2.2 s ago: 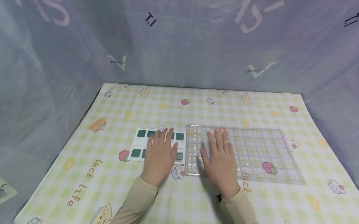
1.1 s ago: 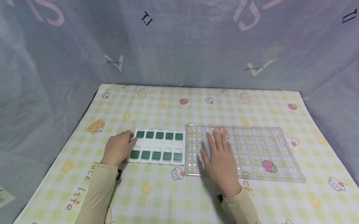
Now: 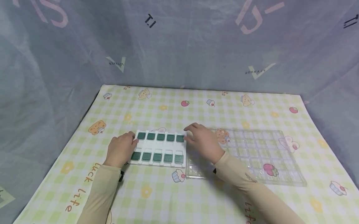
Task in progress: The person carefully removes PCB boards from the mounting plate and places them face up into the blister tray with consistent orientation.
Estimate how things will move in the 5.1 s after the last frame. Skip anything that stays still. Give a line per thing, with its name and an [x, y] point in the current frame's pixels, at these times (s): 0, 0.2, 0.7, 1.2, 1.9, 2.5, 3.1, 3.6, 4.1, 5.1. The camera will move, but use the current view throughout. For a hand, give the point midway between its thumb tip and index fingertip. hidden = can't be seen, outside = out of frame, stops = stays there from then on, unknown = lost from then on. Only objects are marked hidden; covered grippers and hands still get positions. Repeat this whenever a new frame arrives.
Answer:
small green PCB board: [180, 138] [180, 138] [180, 138] [180, 138] [181, 136] [189, 132] [193, 130] stops
right hand: [185, 135] [181, 137] [180, 139] [180, 139] [181, 137] [189, 133] [193, 132] stops

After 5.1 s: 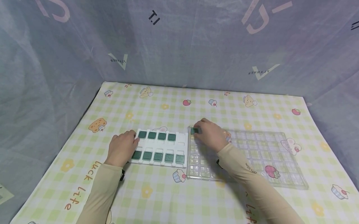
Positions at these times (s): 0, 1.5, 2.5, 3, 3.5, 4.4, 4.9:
small green PCB board: [180, 158] [180, 158] [180, 158] [181, 157] [182, 156] [191, 143] [193, 139]
right hand: [195, 131] [182, 159] [182, 161] [183, 159] [185, 157] [193, 144] [195, 140]

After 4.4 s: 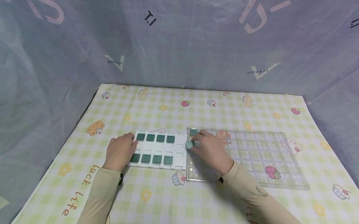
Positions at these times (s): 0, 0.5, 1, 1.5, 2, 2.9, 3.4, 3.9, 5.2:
right hand: [192, 146] [195, 142] [196, 142] [196, 142] [195, 142] [195, 142] [195, 143] [195, 142] [168, 164]

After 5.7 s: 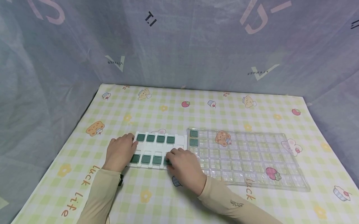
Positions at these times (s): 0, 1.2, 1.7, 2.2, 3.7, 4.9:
small green PCB board: [168, 161] [172, 159] [190, 149] [194, 152] [194, 152] hidden
right hand: [168, 165] [172, 162] [189, 152] [194, 155] [194, 155] [174, 141]

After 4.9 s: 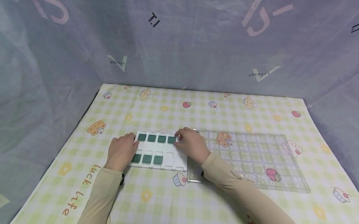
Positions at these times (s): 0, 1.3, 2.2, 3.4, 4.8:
small green PCB board: [172, 140] [172, 140] [172, 140] [173, 142] [179, 144]
right hand: [175, 141] [173, 141] [174, 141] [176, 143] [182, 147]

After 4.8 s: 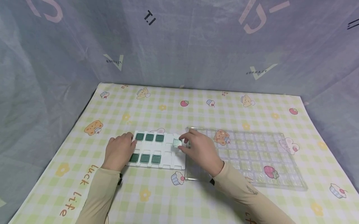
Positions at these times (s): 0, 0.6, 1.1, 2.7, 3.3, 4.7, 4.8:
small green PCB board: [177, 143] [184, 148] [189, 153] [193, 160] stops
right hand: [180, 145] [187, 150] [192, 155] [195, 162] [195, 163] [195, 160] [194, 158]

